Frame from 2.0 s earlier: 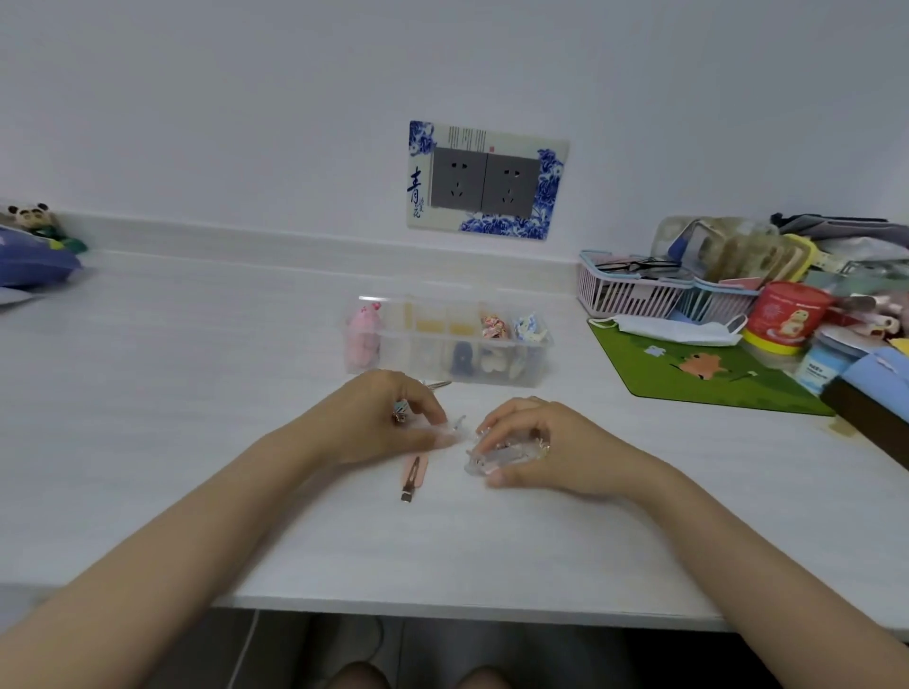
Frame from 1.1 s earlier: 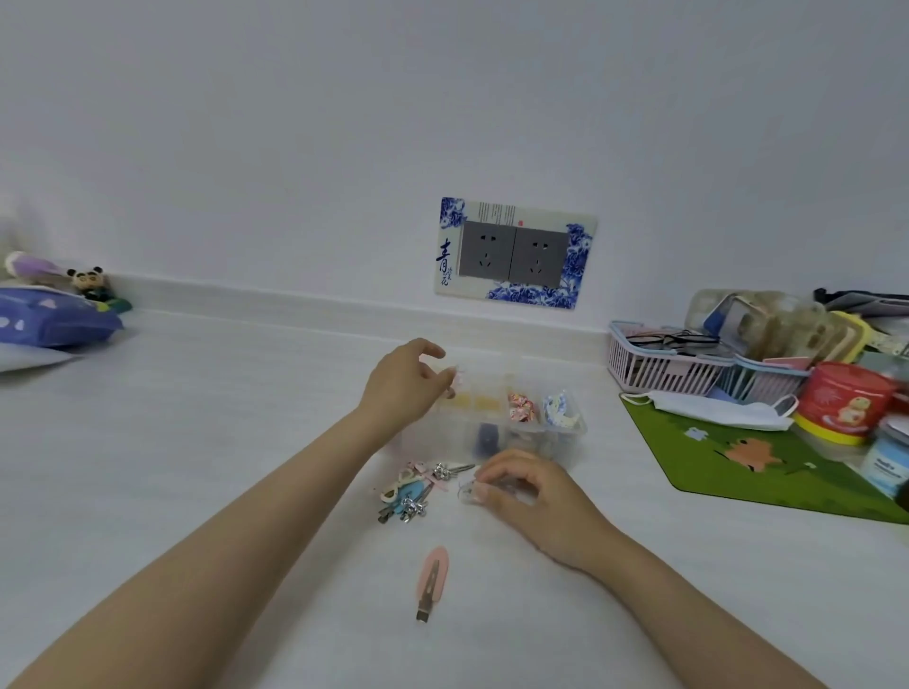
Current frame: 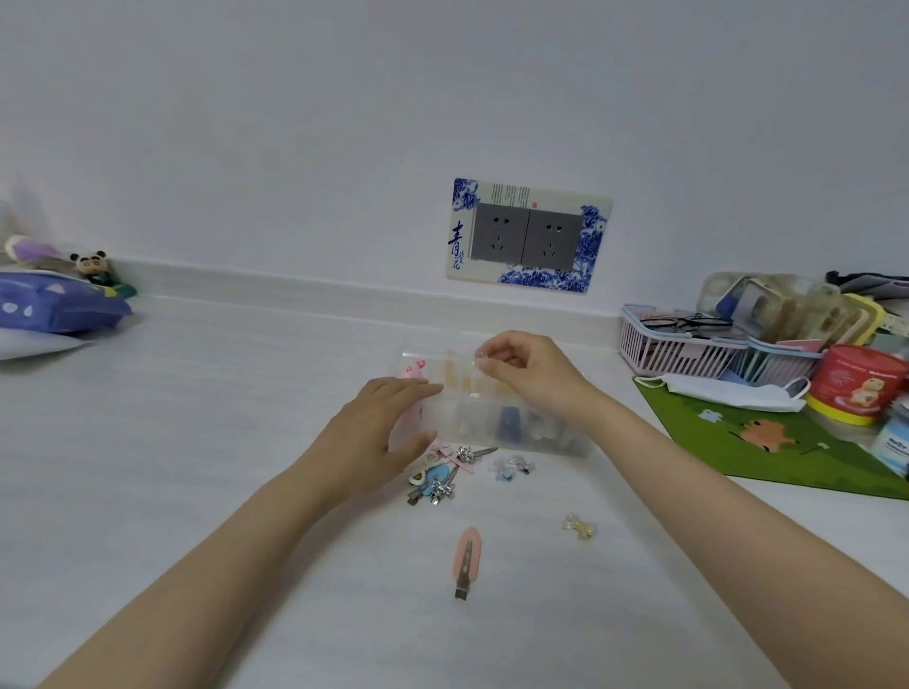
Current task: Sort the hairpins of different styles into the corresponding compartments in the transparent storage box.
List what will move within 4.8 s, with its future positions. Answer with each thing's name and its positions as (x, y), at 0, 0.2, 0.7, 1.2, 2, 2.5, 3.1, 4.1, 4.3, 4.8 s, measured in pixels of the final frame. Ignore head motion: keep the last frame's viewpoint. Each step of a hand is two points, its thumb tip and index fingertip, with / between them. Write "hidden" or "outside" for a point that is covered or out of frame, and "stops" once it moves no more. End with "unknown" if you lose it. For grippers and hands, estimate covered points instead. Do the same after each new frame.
cream bow hair clip: (425, 470) (425, 470) (419, 474) (471, 423) (479, 378) stops
pink bow hair clip: (450, 456) (450, 456) (450, 456) (450, 456) (450, 456) (449, 463) (459, 400) hidden hidden hidden
translucent pale pink hair clip: (481, 364) (479, 384) hidden hidden hidden hidden hidden hidden hidden hidden
left hand: (433, 433)/(443, 384) (434, 431)/(444, 382) (435, 466)/(411, 458) (463, 436)/(448, 441) (438, 428)/(441, 422) (436, 463)/(437, 457) (451, 412)/(448, 401) (432, 402)/(432, 374) stops
right hand: (476, 361)/(473, 356) (475, 371)/(471, 376) (480, 440)/(472, 440) (481, 424)/(477, 410) (482, 350)/(474, 365) (497, 368)/(480, 377) (484, 391)/(482, 384) (467, 378)/(470, 380) (476, 369)/(479, 369) (476, 357)/(470, 397)

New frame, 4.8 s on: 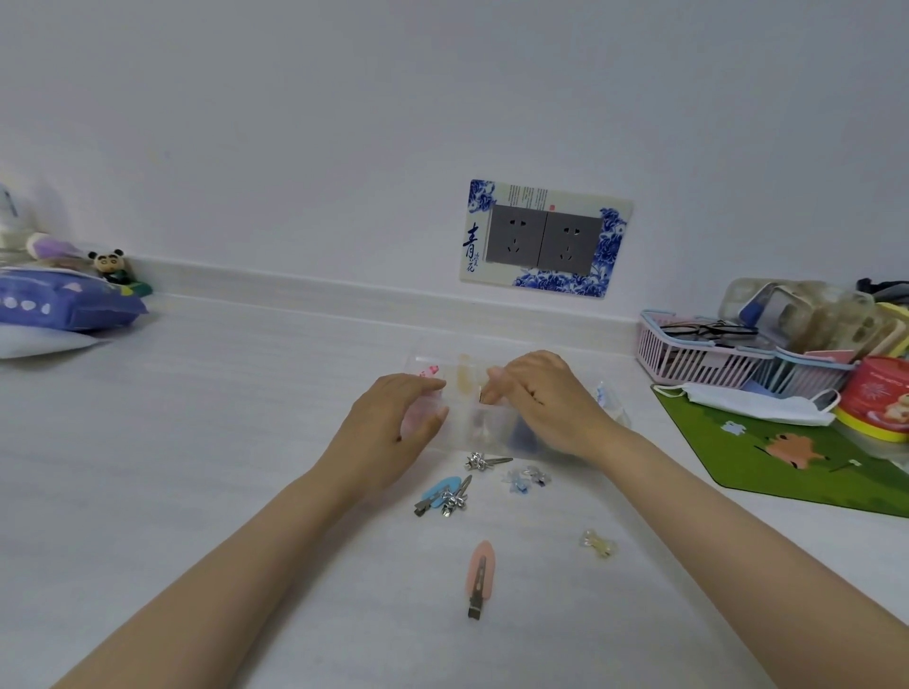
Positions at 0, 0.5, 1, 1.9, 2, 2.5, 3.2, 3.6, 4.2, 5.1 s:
blue oval hair clip: (438, 493) (440, 491) (473, 438) (485, 394) stops
silver ornament hair clip: (454, 500) (454, 500) (454, 500) (472, 514) (473, 514) (476, 448) (450, 390) (450, 390) hidden hidden
silver ornament hair clip: (483, 462) (483, 462) (483, 462) (483, 462) (483, 462) (483, 462) (484, 461) (476, 473) (480, 401) hidden
left hand: (443, 411)/(446, 382) (441, 513)/(429, 491) (452, 454)/(445, 446) (475, 523)/(471, 497) (472, 525)/(468, 504) (469, 466)/(461, 446) (479, 461)/(488, 438) (474, 469)/(480, 467) (448, 393)/(457, 390) (481, 608)/(493, 535)
right hand: (492, 365)/(485, 405) (483, 455)/(472, 468) (486, 443)/(480, 436) (498, 450)/(491, 448) (494, 492)/(489, 488) (496, 435)/(486, 430) (494, 360)/(480, 352) (525, 429)/(512, 419) (493, 376)/(490, 366) (524, 462)/(514, 455)

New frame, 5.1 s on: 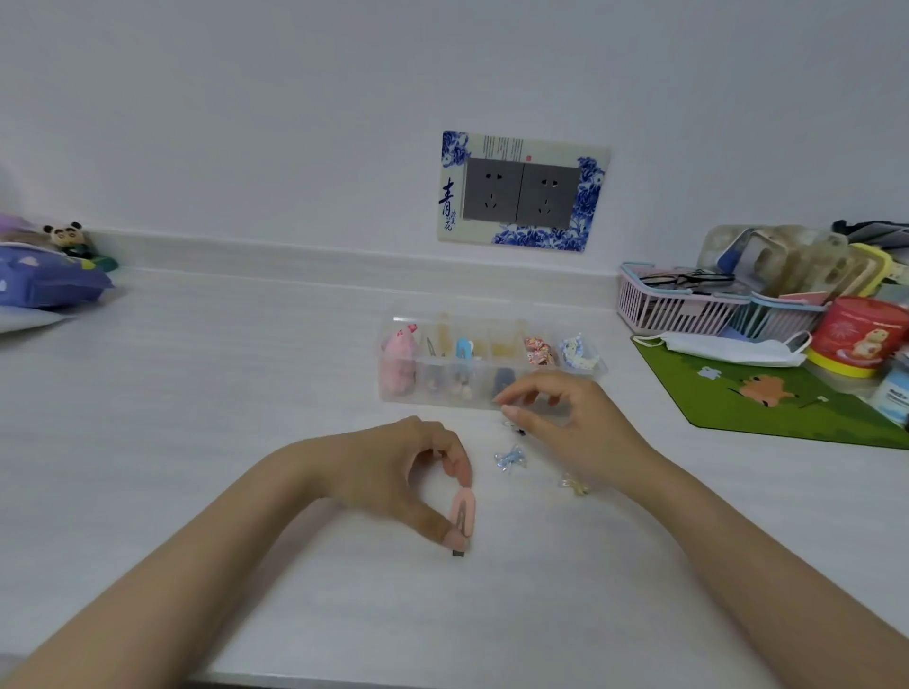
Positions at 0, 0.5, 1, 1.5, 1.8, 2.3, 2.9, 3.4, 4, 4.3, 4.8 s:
peach oval hair clip: (462, 519) (446, 402) (434, 316) hidden hidden hidden hidden hidden hidden hidden hidden
small blue claw clip: (510, 459) (510, 459) (510, 459) (510, 459) (525, 457) (565, 341) hidden hidden hidden hidden hidden
small yellow claw clip: (574, 486) (574, 486) (574, 486) (574, 486) (574, 486) (574, 486) (574, 486) (546, 455) (529, 435) (540, 432) (510, 334)
small clear and black claw clip: (517, 428) (517, 428) (517, 428) (517, 428) (517, 428) (517, 428) (516, 432) (498, 448) (505, 353) (508, 367) (508, 367)
left hand: (463, 547)/(473, 481) (459, 409)/(438, 394) (409, 347)/(404, 312) (503, 436)/(497, 405) (517, 459)/(503, 448) (511, 381)/(506, 367) (520, 440)/(531, 424) (502, 450)/(509, 444) (509, 352)/(498, 337) (508, 389)/(499, 342) (460, 352)/(447, 322)
right hand: (503, 411)/(493, 405) (474, 414)/(471, 407) (442, 289)/(437, 289) (517, 373)/(508, 370) (533, 423)/(526, 420) (535, 349)/(537, 340) (563, 422)/(558, 415) (546, 465)/(539, 450) (524, 441)/(523, 427) (533, 450)/(534, 427) (503, 320)/(507, 322)

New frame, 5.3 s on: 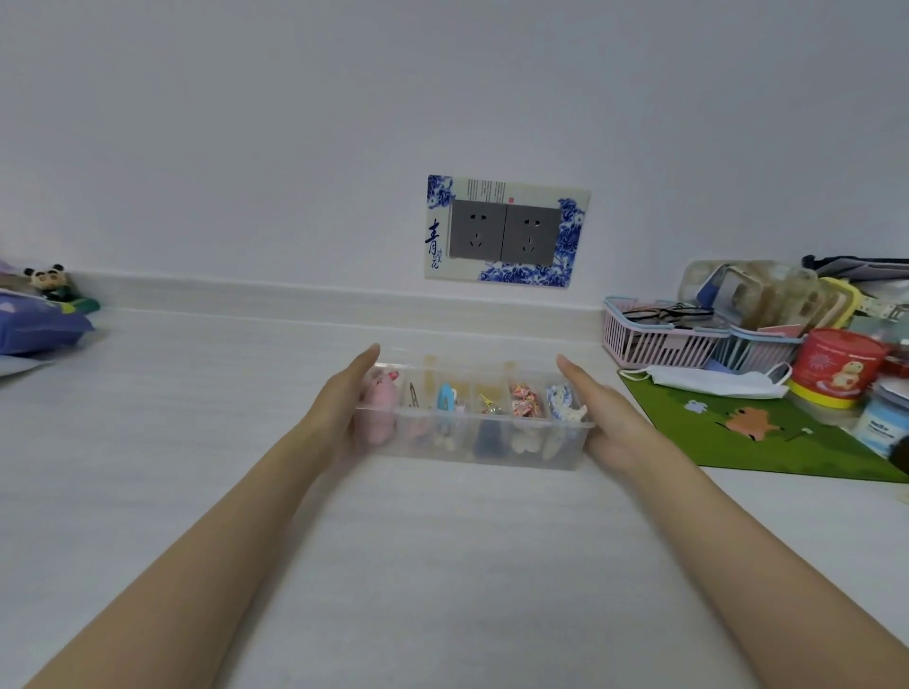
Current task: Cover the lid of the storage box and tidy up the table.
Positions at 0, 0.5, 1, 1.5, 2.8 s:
transparent storage box with yellow handle: (473, 415) (473, 410) (474, 408) (470, 411) (540, 332)
left hand: (382, 349)/(397, 377) (395, 340)/(401, 342) (387, 328)/(383, 337) (412, 379)/(400, 355) (539, 357)/(525, 308)
right hand: (551, 360)/(537, 379) (552, 347)/(564, 334) (564, 333)/(549, 351) (527, 392)/(523, 365) (558, 361)/(571, 314)

